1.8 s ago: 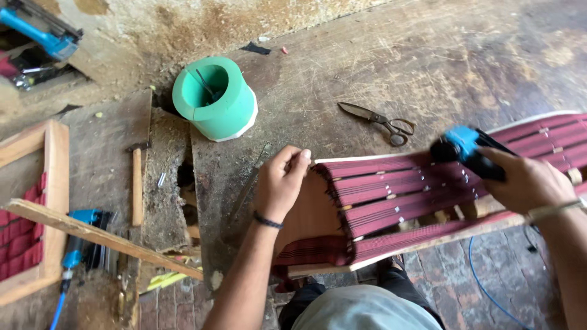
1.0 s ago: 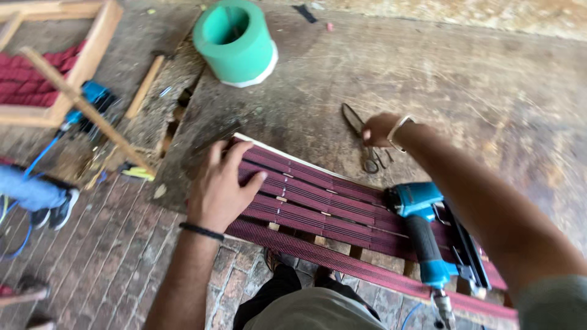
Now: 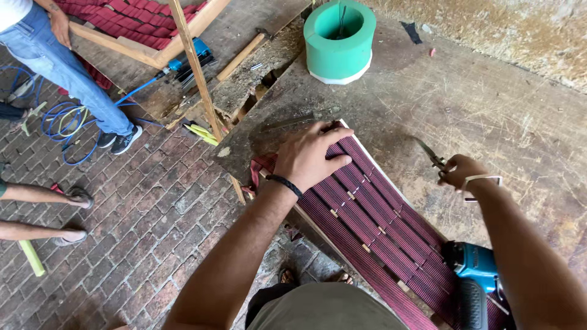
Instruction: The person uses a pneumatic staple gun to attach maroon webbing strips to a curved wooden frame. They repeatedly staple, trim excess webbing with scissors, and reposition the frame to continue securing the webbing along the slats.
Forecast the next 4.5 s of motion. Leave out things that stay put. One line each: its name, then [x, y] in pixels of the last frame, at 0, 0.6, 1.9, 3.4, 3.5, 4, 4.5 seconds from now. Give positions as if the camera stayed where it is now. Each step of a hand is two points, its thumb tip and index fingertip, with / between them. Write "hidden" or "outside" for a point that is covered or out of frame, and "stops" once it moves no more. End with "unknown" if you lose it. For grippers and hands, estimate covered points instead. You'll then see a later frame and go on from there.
large metal scissors: [437, 162] [459, 109] [235, 272] [289, 233] [276, 229] [269, 161] [291, 133]
curved wooden frame with maroon webbing: [385, 234] [390, 239] [413, 285] stops
loose maroon webbing strip: [260, 170] [260, 170] [253, 207] [254, 204] [249, 198] [211, 165] [209, 193]
left hand: [348, 160]/[349, 131] [346, 151]/[351, 130] [325, 194]/[310, 191] [307, 198]/[304, 188] [301, 176]/[295, 172] [230, 147]/[225, 152] [224, 182]/[224, 188]
right hand: [431, 180]/[441, 172] [460, 150]/[492, 138] [207, 291]/[204, 288] [253, 242]/[246, 260] [241, 236]/[238, 256] [239, 161]/[250, 165] [240, 236]/[239, 241]

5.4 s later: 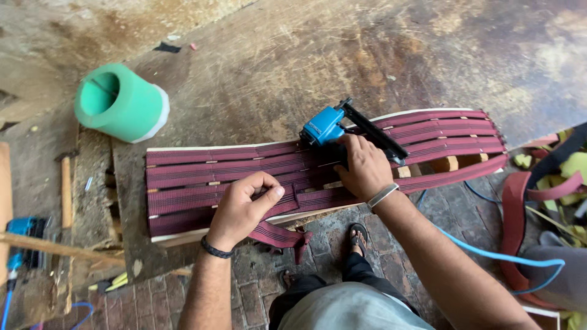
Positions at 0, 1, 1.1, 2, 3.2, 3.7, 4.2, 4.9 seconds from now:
blue pneumatic staple gun: [349, 133] [275, 157] [281, 160] [285, 158] [259, 192] [260, 202] [250, 224] [324, 215]
loose maroon webbing strip: [275, 231] [143, 133] [165, 138] [183, 248] stops
left hand: [281, 189]/[279, 191] [75, 7]/[64, 10] [122, 27]/[114, 26] [212, 229]/[199, 199] [214, 211]/[220, 184] [217, 208]/[218, 183] [219, 208]/[215, 185] [265, 225]/[264, 189]
right hand: [336, 168]/[340, 140] [284, 185]/[294, 147] [289, 185]/[291, 142] [297, 179]/[289, 139] [273, 215]/[281, 201] [284, 217]/[286, 204] [282, 232]/[268, 209] [338, 232]/[343, 218]

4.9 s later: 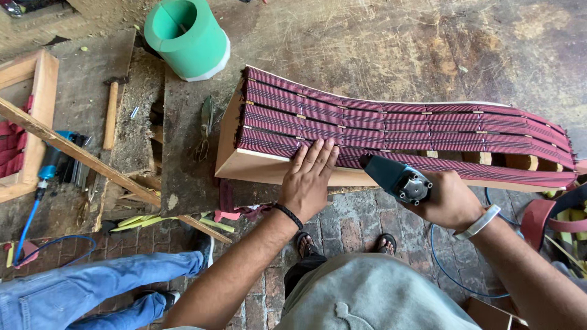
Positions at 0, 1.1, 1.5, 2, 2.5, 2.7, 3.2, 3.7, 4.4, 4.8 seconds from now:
blue pneumatic staple gun: [401, 181] [380, 172] [374, 185] [367, 193] [365, 198] [406, 205] [432, 170] [425, 179] [409, 206] [445, 226]
left hand: [325, 185]/[335, 147] [321, 169]/[337, 147] [319, 167]/[338, 149] [319, 169]/[337, 151] [318, 171]/[337, 151] [332, 180]/[350, 151] [361, 188]/[376, 163] [358, 183]/[380, 161] [361, 181]/[379, 161] [397, 180]/[396, 158]
right hand: [405, 203]/[412, 191] [393, 186]/[394, 175] [398, 195]/[385, 175] [382, 209]/[371, 177] [386, 214]/[372, 183] [425, 222]/[409, 187] [438, 196]/[438, 173] [442, 194]/[436, 176] [427, 222]/[412, 189] [463, 253]/[454, 215]

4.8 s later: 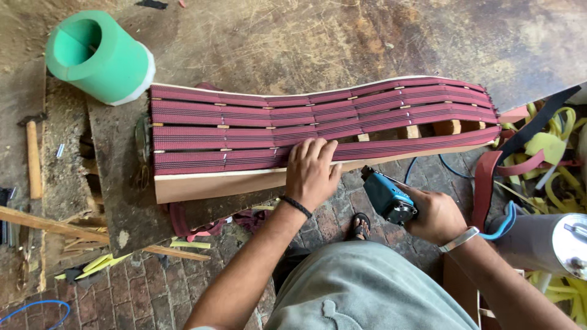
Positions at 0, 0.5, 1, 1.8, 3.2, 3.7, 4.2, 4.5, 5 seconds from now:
blue pneumatic staple gun: [390, 197] [431, 203] [450, 189] [444, 148] [471, 172] [463, 168] [467, 134] [486, 148] [479, 168]
left hand: [337, 163]/[331, 142] [409, 155]/[396, 150] [403, 137]/[384, 139] [400, 132]/[387, 137] [435, 134]/[423, 134] [429, 131]/[417, 134] [428, 110]/[420, 119] [433, 109]/[422, 116] [453, 132]/[443, 132]
right hand: [409, 219]/[395, 185] [447, 232]/[438, 199] [465, 206]/[455, 171] [460, 162]/[451, 144] [496, 189]/[473, 155] [482, 180]/[467, 154] [481, 153]/[483, 140] [508, 160]/[489, 136] [497, 184]/[483, 153]

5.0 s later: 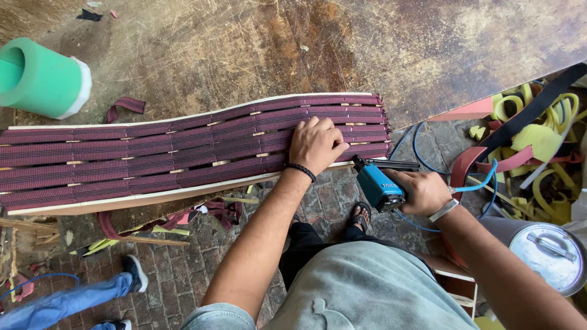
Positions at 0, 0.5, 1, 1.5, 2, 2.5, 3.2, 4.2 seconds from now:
blue pneumatic staple gun: [382, 184] [392, 162] [372, 180] [263, 199] [268, 193] [276, 146] [263, 179] [278, 179]
curved wooden frame with maroon webbing: [197, 151] [197, 151] [197, 151] [195, 146] [183, 151] [172, 150] stops
left hand: [347, 147]/[335, 148] [346, 144]/[334, 145] [260, 135]/[258, 134] [219, 161]/[207, 149] [228, 160]/[214, 136] [226, 151]/[216, 127] [159, 157]/[158, 139] [177, 164]/[163, 142]
right hand: [399, 203]/[386, 169] [402, 177]/[398, 160] [390, 198]/[374, 170] [284, 213]/[262, 180] [284, 208]/[270, 183] [282, 177]/[294, 166] [263, 203]/[273, 186] [273, 206]/[283, 195]

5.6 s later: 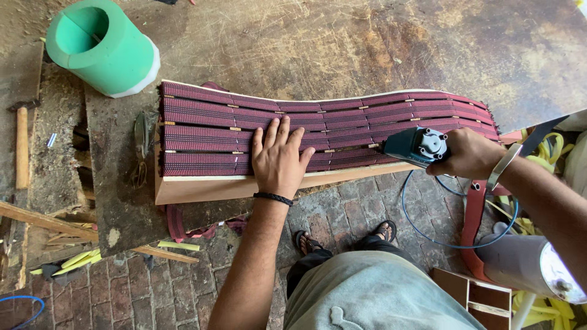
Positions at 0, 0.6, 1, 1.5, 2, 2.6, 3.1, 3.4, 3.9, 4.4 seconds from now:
blue pneumatic staple gun: [417, 148] [417, 152] [412, 179] [423, 163] [417, 162] [458, 174] [491, 87] [465, 69] [478, 72] [478, 72]
curved wooden frame with maroon webbing: [326, 135] [326, 135] [326, 135] [326, 135] [326, 135] [331, 135] [333, 129] [343, 123] stops
left hand: [314, 147]/[298, 127] [314, 148]/[299, 127] [314, 148]/[298, 128] [313, 149]/[298, 128] [313, 146]/[297, 126] [324, 147]/[307, 128] [389, 112]/[361, 95] [384, 109]/[363, 97] [381, 110]/[360, 97] [381, 105]/[372, 95]
right hand: [429, 173]/[439, 160] [433, 177]/[451, 166] [430, 190]/[416, 168] [426, 190]/[439, 182] [429, 183]/[429, 165] [454, 195]/[467, 190] [497, 105]/[496, 91] [460, 86]/[453, 59] [446, 117]/[443, 94] [401, 143]/[392, 114]

